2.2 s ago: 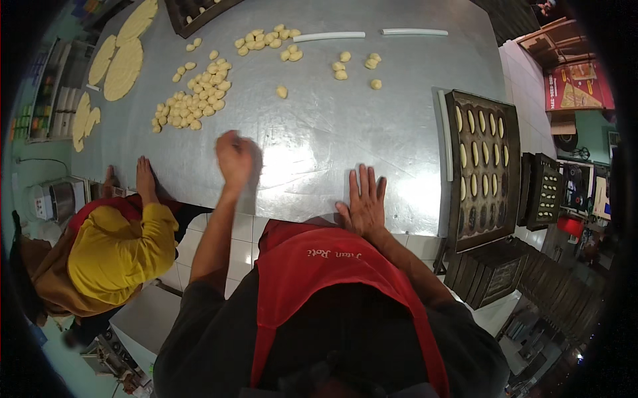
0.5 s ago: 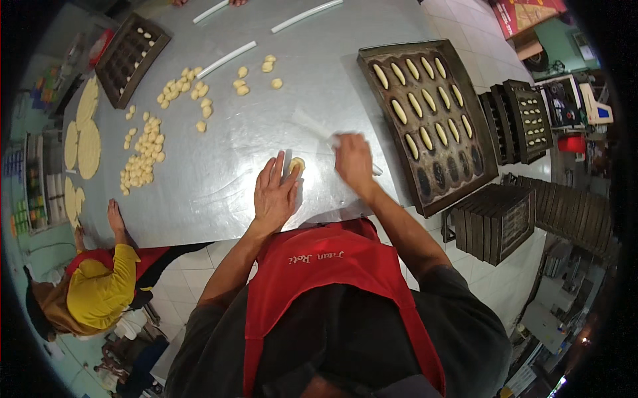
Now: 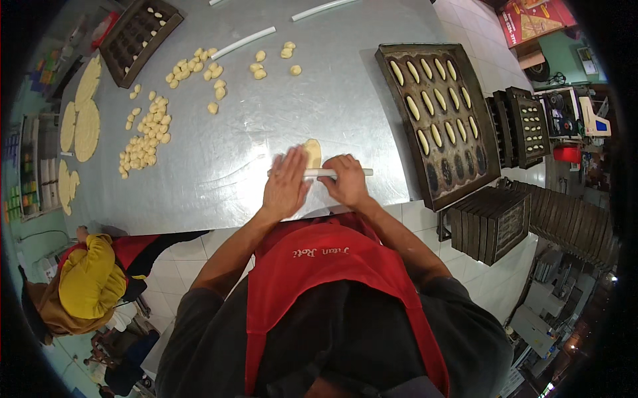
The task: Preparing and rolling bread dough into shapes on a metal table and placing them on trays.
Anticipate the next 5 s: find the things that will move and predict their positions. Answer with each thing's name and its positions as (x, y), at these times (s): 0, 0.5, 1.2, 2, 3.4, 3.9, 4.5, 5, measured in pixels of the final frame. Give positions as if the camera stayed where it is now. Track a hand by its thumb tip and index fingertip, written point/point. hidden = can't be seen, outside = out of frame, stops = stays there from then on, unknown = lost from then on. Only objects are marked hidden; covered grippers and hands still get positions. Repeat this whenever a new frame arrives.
white rolling pin: (321, 172) (384, 98) stops
small dough piece: (312, 156) (312, 161) hidden hidden (435, 173) stops
small dough piece: hidden hidden (176, 155) (284, 143) (320, 157) (328, 154) (337, 151) (395, 159)
small dough piece: hidden hidden hidden hidden hidden hidden (221, 149) (274, 146)
left hand: (308, 182)/(305, 153) (310, 190)/(310, 172) (178, 151)/(172, 154) (288, 146)/(287, 134) (321, 187)/(320, 165) (200, 157)/(192, 157) (226, 146)/(220, 142) (276, 147)/(271, 139)
right hand: (322, 178)/(325, 163) (332, 181)/(317, 166) (288, 156)/(295, 131) (419, 158)/(426, 145) (336, 173)/(324, 158) (298, 173)/(305, 139) (347, 158)/(347, 150) (428, 155)/(436, 141)

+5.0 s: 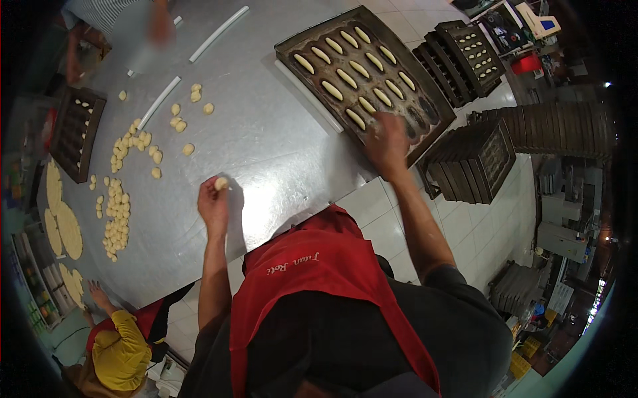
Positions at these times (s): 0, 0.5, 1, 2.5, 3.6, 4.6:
white rolling pin: (309, 96) (280, 167) (281, 172) (275, 133) (252, 168) (289, 85)
small dough piece: (338, 148) (395, 134) stops
small dough piece: (221, 183) (258, 173) (259, 172) (280, 167) (407, 124) (407, 124)
small dough piece: hidden hidden hidden (186, 219) (253, 175) hidden
left hand: (224, 183)/(217, 178) (255, 183)/(239, 161) (274, 209)/(264, 184) (181, 218)/(166, 207) (230, 167)/(210, 147) (177, 213)/(171, 209)
right hand: (369, 130)/(372, 113) (280, 169)/(273, 161) (285, 179)/(282, 164) (290, 170)/(287, 162) (255, 169)/(248, 151) (247, 204)/(238, 177)

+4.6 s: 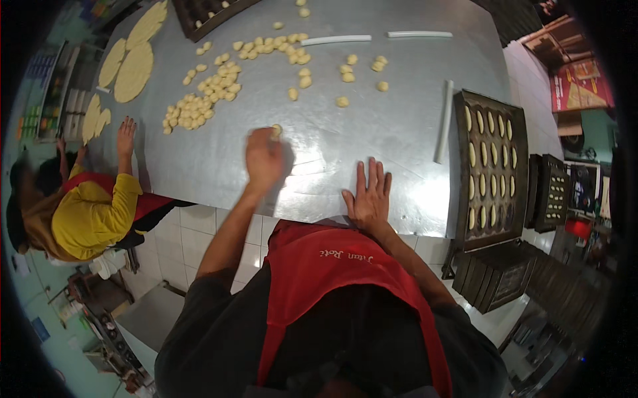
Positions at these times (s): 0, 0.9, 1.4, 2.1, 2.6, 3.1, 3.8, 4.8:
white rolling pin: (445, 121) (445, 121) (446, 113) (383, 182) (445, 149) stops
small dough piece: hidden (518, 195) (502, 210) stops
small dough piece: (276, 130) (314, 145) (373, 162) (375, 165) (374, 171) (401, 171) (438, 170) (517, 212)
small dough piece: hidden hidden hidden hidden hidden hidden (316, 136) (337, 149)
left hand: (276, 142)/(272, 133) (318, 146)/(316, 139) (369, 166)/(375, 152) (362, 180)/(367, 152) (364, 196)/(370, 176) (250, 125)/(241, 120) (309, 135)/(297, 113) (448, 208)/(449, 195)
right hand: (346, 182)/(358, 156) (508, 201)/(516, 199) (433, 131)/(443, 122) (380, 181)/(389, 170) (379, 191)/(375, 177) (353, 173)/(369, 148) (441, 181)/(448, 175) (466, 237)/(462, 234)

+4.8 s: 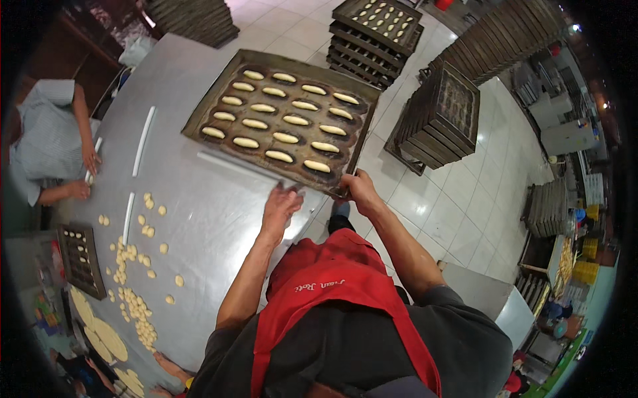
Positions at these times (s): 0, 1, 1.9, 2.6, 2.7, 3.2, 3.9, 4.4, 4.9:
dark baking tray with oval molds: (282, 119) (377, 25) (381, 23) (385, 19) stops
dark baking tray with oval molds: (457, 104) (457, 104) (457, 104) (457, 104) (457, 104) (457, 104) (457, 108) (417, 113) (295, 117)
left hand: (290, 193)/(286, 181) (356, 47)/(356, 43) (355, 56)/(357, 60) (354, 58)/(354, 68) (355, 66)/(353, 77) (373, 110)/(370, 111) (427, 168)/(424, 149) (383, 216)/(366, 213) (359, 279)/(347, 285)
right hand: (340, 178)/(340, 177) (439, 124)/(435, 124) (393, 62)/(392, 70) (410, 134)/(409, 143) (416, 149)/(414, 158) (443, 160)/(442, 167) (450, 146)/(449, 147) (456, 156)/(451, 155) (358, 126)/(360, 127)

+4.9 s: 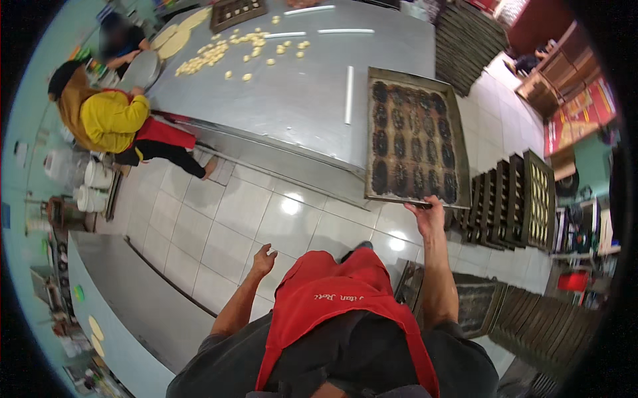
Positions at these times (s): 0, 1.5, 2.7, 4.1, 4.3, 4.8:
white rolling pin: (349, 95) (301, 100) (341, 82) (309, 87) (303, 93) (337, 58)
dark baking tray with oval molds: (415, 139) (395, 114) stops
small dough piece: (246, 77) (289, 88) hidden (363, 75) stops
left hand: (277, 251)/(269, 242) (294, 98)/(295, 78) (251, 70)/(247, 65) (303, 94)/(307, 75) (299, 102)/(302, 83) (295, 123)/(301, 110)
right hand: (428, 197)/(427, 199) (305, 111)/(305, 100) (278, 113)/(294, 95) (311, 105)/(312, 93) (306, 114)/(314, 102) (309, 121)/(307, 111)

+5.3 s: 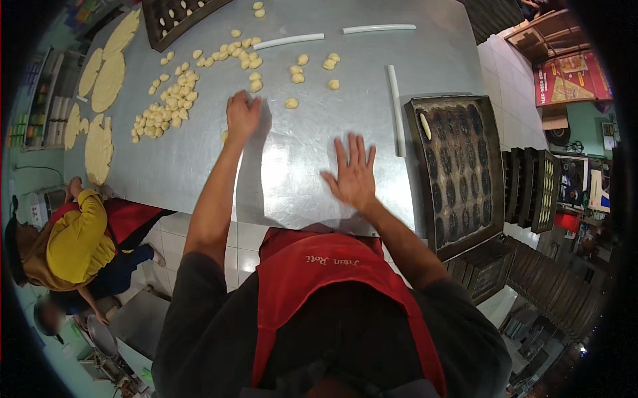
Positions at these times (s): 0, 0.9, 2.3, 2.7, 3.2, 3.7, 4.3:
white rolling pin: (397, 109) (397, 109) (397, 109) (397, 109) (397, 109) (397, 109) (365, 165)
small dough piece: (389, 148) (445, 119) stops
small dough piece: hidden (319, 156) (348, 166) (350, 164) (353, 163) (404, 142) (458, 120)
small dough piece: hidden hidden hidden hidden (297, 120) (304, 165) (344, 162)
left hand: (257, 101)/(249, 98) (329, 160)/(328, 149) (346, 195)/(349, 178) (262, 103)/(255, 95) (299, 120)/(294, 114) (308, 163)/(306, 154) (335, 162)/(333, 133)
right hand: (324, 172)/(340, 141) (434, 130)/(440, 123) (358, 177)/(355, 164) (330, 168)/(343, 143) (369, 168)/(368, 159) (423, 110)/(431, 101) (365, 163)/(361, 148)

